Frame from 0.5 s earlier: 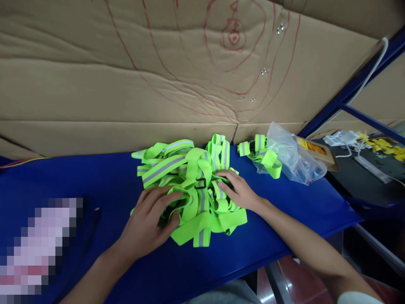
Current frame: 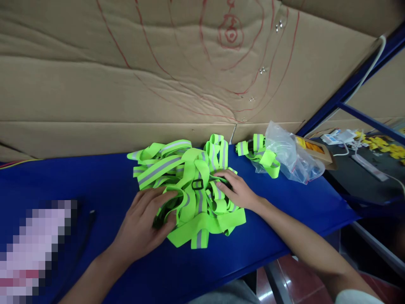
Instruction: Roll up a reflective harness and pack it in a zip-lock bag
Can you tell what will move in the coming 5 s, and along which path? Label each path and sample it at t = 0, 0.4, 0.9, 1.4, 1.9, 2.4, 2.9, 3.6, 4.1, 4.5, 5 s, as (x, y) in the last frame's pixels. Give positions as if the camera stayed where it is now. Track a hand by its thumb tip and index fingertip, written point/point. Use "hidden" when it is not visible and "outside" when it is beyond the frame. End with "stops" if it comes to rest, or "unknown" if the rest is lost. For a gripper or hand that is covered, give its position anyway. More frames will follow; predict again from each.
neon green reflective harness: (190, 203) (190, 201) (183, 202) (161, 199) (183, 201) (186, 201) (188, 203) stops
left hand: (170, 209)/(176, 196) (178, 208)/(172, 182) (173, 193)/(162, 176) (121, 182)/(77, 156) (172, 200)/(172, 180) (169, 197)/(171, 181) (169, 198)/(171, 181) (169, 200)/(174, 182) stops
right hand: (218, 184)/(213, 177) (219, 182)/(214, 174) (207, 190)/(202, 179) (215, 193)/(215, 174) (223, 157)/(222, 162) (220, 142)/(220, 148) (222, 143)/(220, 148) (221, 146)/(221, 155) (222, 145)/(221, 152) (221, 142)/(218, 148) (220, 143)/(218, 149)

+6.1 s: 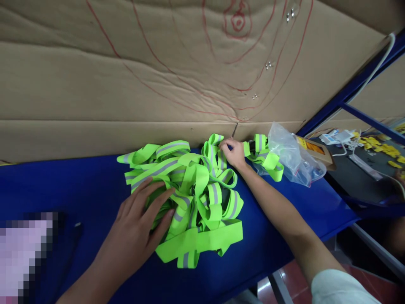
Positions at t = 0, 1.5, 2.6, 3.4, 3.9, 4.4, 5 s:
neon green reflective harness: (190, 208) (190, 206) (156, 201) (182, 211) (184, 205) (196, 212) (210, 212)
neon green reflective harness: (216, 156) (216, 160) (232, 163) (235, 177) (236, 176) (254, 181) (256, 171)
left hand: (169, 212)/(176, 192) (163, 204)/(170, 188) (123, 163)/(136, 164) (171, 205)/(164, 179) (155, 192)/(146, 178) (150, 200)/(172, 175) (200, 239)/(213, 212)
right hand: (223, 144)/(221, 151) (219, 158)/(216, 162) (219, 202)/(211, 193) (227, 188)/(221, 178) (229, 185)/(225, 171) (238, 194)/(234, 172) (223, 194)/(223, 170)

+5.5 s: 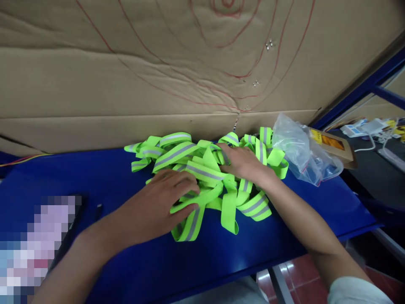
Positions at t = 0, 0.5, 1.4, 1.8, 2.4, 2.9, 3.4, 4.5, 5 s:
neon green reflective harness: (206, 184) (213, 174) (197, 177) (201, 165) (169, 164) (139, 165) (189, 182) (185, 172) (192, 158)
neon green reflective harness: (253, 177) (251, 186) stops
left hand: (196, 200)/(200, 194) (217, 159)/(213, 131) (174, 144)/(192, 130) (180, 147)/(172, 139) (106, 114)/(89, 102) (72, 101)/(22, 130) (100, 113)/(71, 76) (155, 145)/(150, 147) unknown
right hand: (221, 166)/(216, 146) (231, 134)/(234, 124) (208, 166)/(196, 132) (239, 128)/(223, 118) (200, 162)/(178, 128) (168, 200)/(143, 153) (204, 161)/(212, 160) (210, 176)/(192, 148) (235, 140)/(233, 127)

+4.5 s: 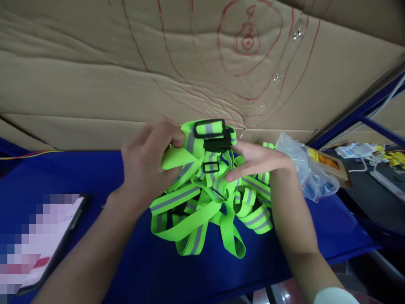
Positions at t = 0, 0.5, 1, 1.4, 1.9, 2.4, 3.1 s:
neon green reflective harness: (202, 177) (207, 166) (208, 193) (207, 183) (167, 152) (190, 146) (182, 185)
right hand: (224, 182)/(208, 156) (248, 152)/(244, 141) (233, 177)/(227, 165) (230, 137)/(221, 146) (208, 163)/(195, 137) (292, 122)/(274, 114) (224, 150)/(218, 117)

